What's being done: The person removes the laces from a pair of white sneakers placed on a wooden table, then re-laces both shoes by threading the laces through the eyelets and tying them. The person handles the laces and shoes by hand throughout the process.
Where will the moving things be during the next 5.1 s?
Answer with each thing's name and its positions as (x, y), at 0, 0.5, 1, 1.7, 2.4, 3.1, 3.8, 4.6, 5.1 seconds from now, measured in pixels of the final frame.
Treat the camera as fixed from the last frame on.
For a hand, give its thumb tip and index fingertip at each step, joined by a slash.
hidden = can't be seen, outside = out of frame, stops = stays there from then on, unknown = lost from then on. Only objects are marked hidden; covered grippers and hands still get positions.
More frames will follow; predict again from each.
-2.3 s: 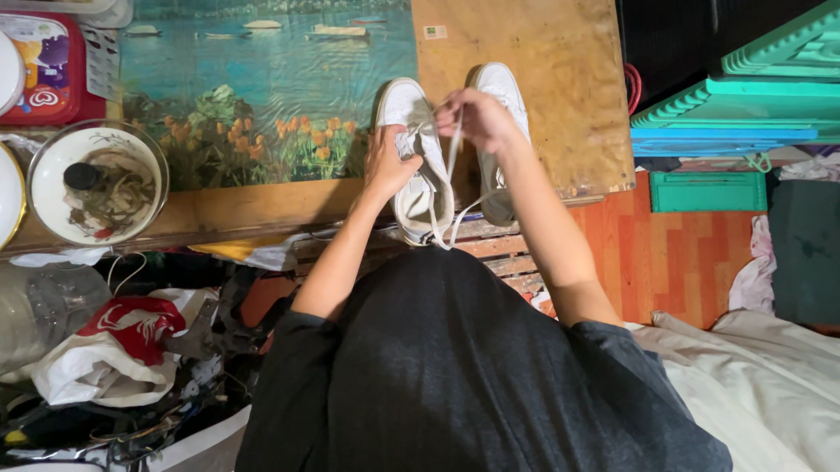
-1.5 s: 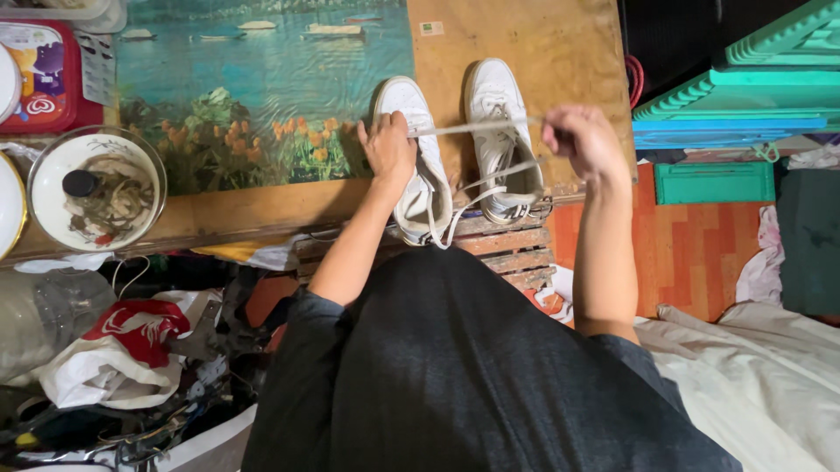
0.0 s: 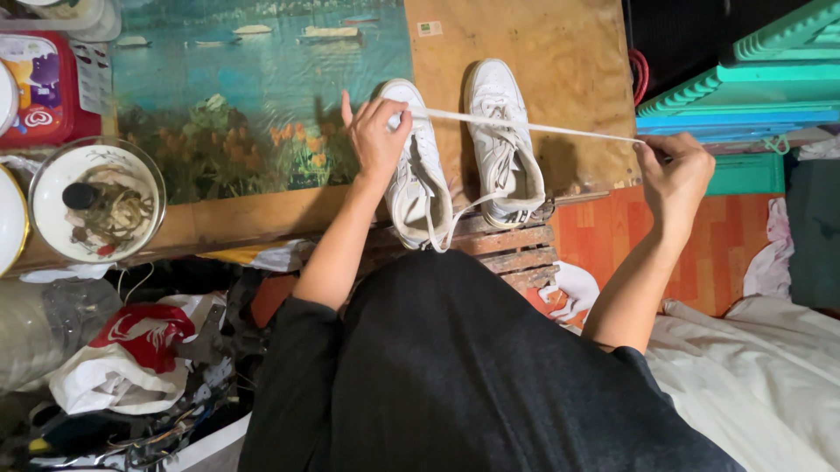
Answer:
white sneaker: (415, 168) (409, 164) (409, 164) (404, 160) (404, 160) (403, 159) (402, 159) (402, 158) (396, 169)
white shoelace: (486, 122) (489, 119) (435, 155) (412, 84) (410, 81) (411, 79) (413, 80) (415, 84) (422, 83)
left hand: (406, 111)/(404, 111) (395, 108)/(393, 109) (407, 92)/(406, 91) (391, 48)/(390, 47) (392, 51)/(390, 48) (393, 51)/(391, 50) stops
right hand: (642, 150)/(649, 142) (654, 147)/(662, 140) (516, 147)/(508, 138) (428, 116)/(429, 100) (428, 118)/(426, 104) (426, 115)/(426, 102) (424, 116)/(425, 104) (412, 129)/(413, 115) (412, 140)/(413, 128)

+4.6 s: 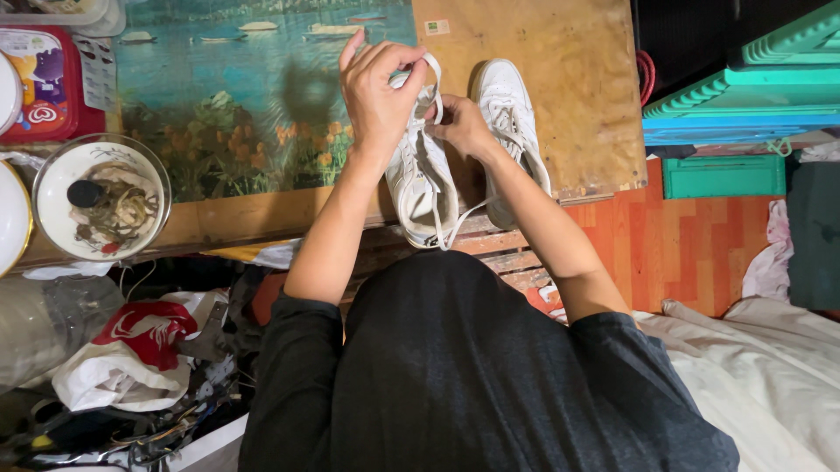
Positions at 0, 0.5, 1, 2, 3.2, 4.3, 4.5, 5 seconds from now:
white shoelace: (434, 89) (442, 89) (439, 86) (431, 170) (502, 237) (535, 266) (534, 254) (526, 263)
left hand: (420, 58)/(418, 57) (423, 60)/(421, 60) (424, 65)/(421, 66) (441, 86)/(441, 85) (433, 127)/(439, 94) (422, 153)/(404, 111) (421, 150)/(406, 110) (429, 156)/(424, 125)
right hand: (427, 132)/(428, 119) (427, 144)/(428, 132) (407, 135)/(406, 130) (446, 239)/(445, 236) (630, 415)/(626, 407) outside outside outside

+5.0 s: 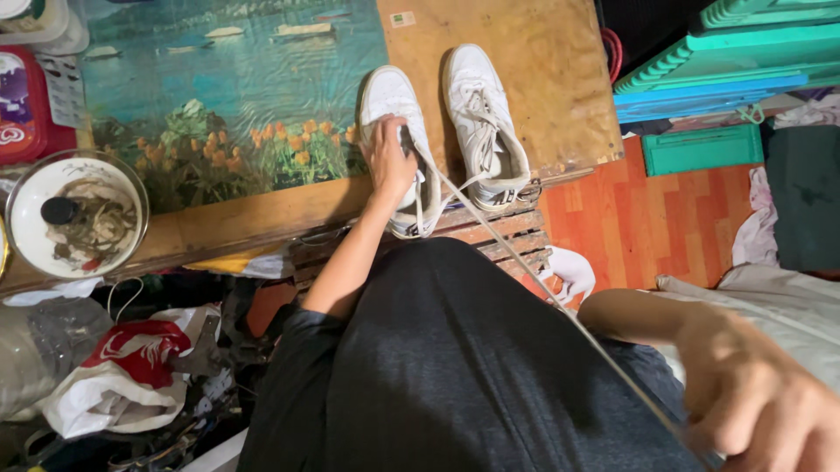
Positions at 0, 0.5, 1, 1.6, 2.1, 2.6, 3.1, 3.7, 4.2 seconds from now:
white shoelace: (505, 245) (454, 245) (397, 180) (370, 173) (354, 160) (347, 174) (357, 191) (356, 184) (367, 187)
left hand: (411, 153)/(404, 123) (422, 180)/(437, 173) (383, 157)/(392, 149) (357, 167)/(361, 158) (354, 148)/(359, 136) (358, 170)/(363, 153) (336, 178)/(351, 165) (342, 152)/(349, 140) (338, 155)/(346, 139)
right hand: (778, 454)/(779, 435) (628, 432)/(596, 455) (428, 174)/(431, 139) (435, 163)/(426, 142) (433, 165)/(425, 142) (409, 186)/(406, 165) (365, 222)/(351, 219) (420, 239)/(413, 216) (403, 236)/(392, 229)

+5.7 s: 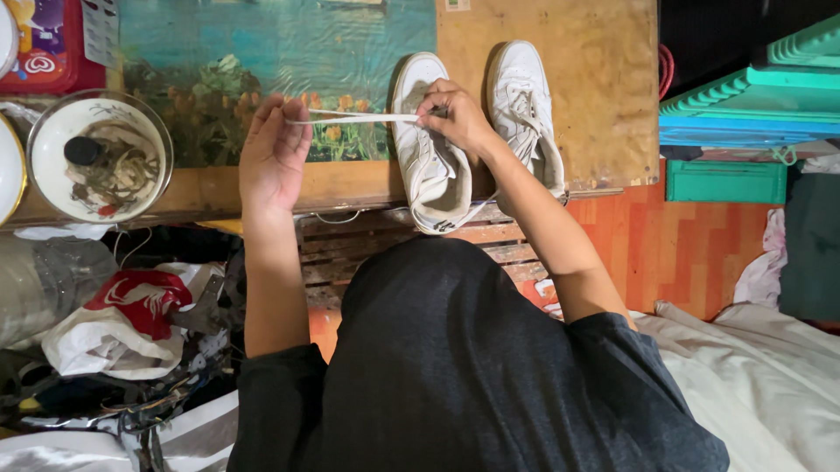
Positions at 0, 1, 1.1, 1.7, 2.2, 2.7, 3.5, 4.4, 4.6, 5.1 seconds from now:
white shoelace: (364, 117) (364, 113) (365, 114) (368, 122) (368, 124) (363, 129) (368, 131) (414, 132) (430, 152) (459, 211)
left hand: (272, 115)/(275, 101) (276, 119)/(278, 104) (273, 114)/(277, 101) (276, 128)/(276, 113) (278, 130)/(278, 114) (288, 138)/(288, 122) (289, 138)/(290, 124) (352, 139)/(354, 124) (373, 137)/(373, 123) (407, 148)/(398, 114)
right hand: (421, 125)/(420, 116) (429, 105)/(428, 100) (428, 112)/(427, 108) (419, 126)/(420, 119) (417, 124)/(419, 121) (425, 132)/(421, 124) (427, 137)/(427, 131) (487, 242)/(484, 232) (501, 269)/(494, 264) (537, 323)/(537, 324)

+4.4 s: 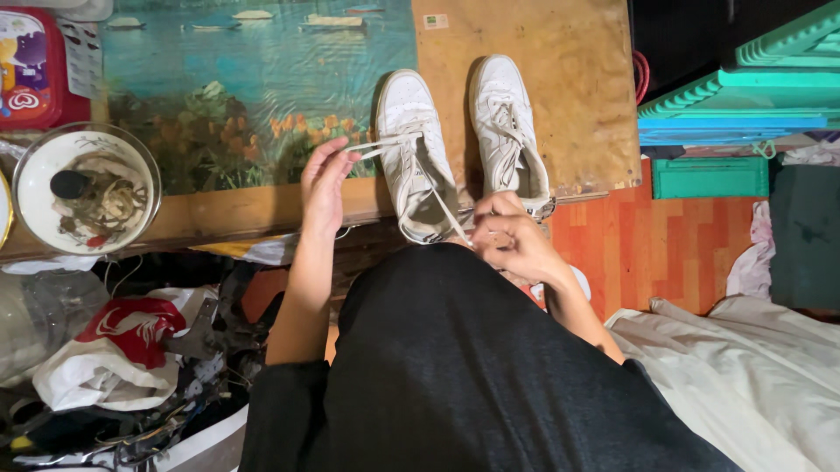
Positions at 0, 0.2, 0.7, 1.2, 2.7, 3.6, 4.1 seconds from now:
white shoelace: (404, 147) (421, 166) (453, 223) (467, 249) (420, 149) (426, 150) (456, 133)
left hand: (344, 155)/(345, 141) (364, 152)/(364, 138) (398, 161)/(388, 128) (409, 177)/(386, 129) (419, 159)/(419, 154) (417, 164)/(417, 160) (411, 185)/(405, 155)
right hand: (481, 253)/(478, 243) (496, 280)/(489, 276) (534, 334)/(534, 335) (564, 378)/(559, 382) (429, 159)/(431, 149) (438, 130)/(433, 133) (473, 121)/(471, 133)

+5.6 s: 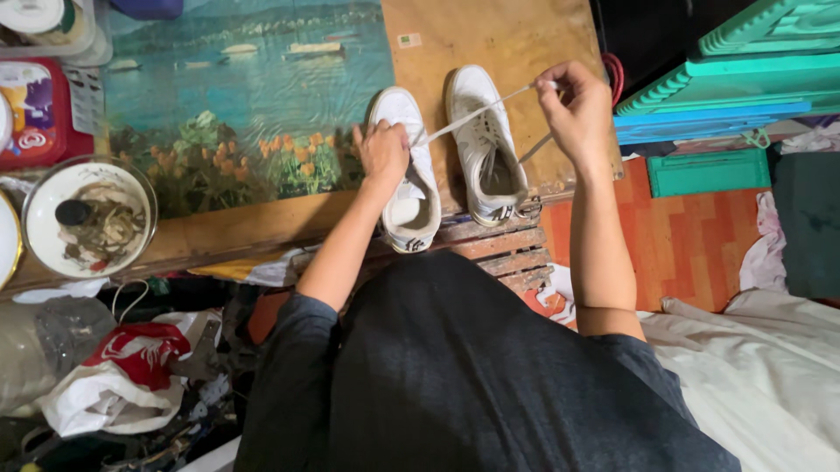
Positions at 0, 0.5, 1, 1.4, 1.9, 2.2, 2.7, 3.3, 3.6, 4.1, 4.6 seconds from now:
white shoelace: (470, 117) (443, 170) (448, 187) (460, 152) (425, 165) (415, 137) (460, 132) (454, 144) (435, 172) (416, 148) (399, 139)
left hand: (401, 144)/(403, 143) (401, 163)/(399, 143) (400, 165)/(404, 159) (401, 155)/(404, 155) (408, 144)/(408, 141) (408, 133)/(406, 130) (410, 125)/(408, 118) (387, 107)/(394, 89) (388, 102)/(397, 84) (376, 106)/(383, 89) (365, 100)/(368, 85)
right hand: (542, 84)/(543, 88) (526, 201)/(523, 197) (545, 267)/(535, 257) (575, 169)/(557, 164) (481, 147)/(474, 135) (421, 155)/(415, 142) (528, 149)/(528, 141) (577, 163)/(567, 160) (524, 176)/(519, 171) (468, 139)/(461, 127) (435, 128)/(433, 126)

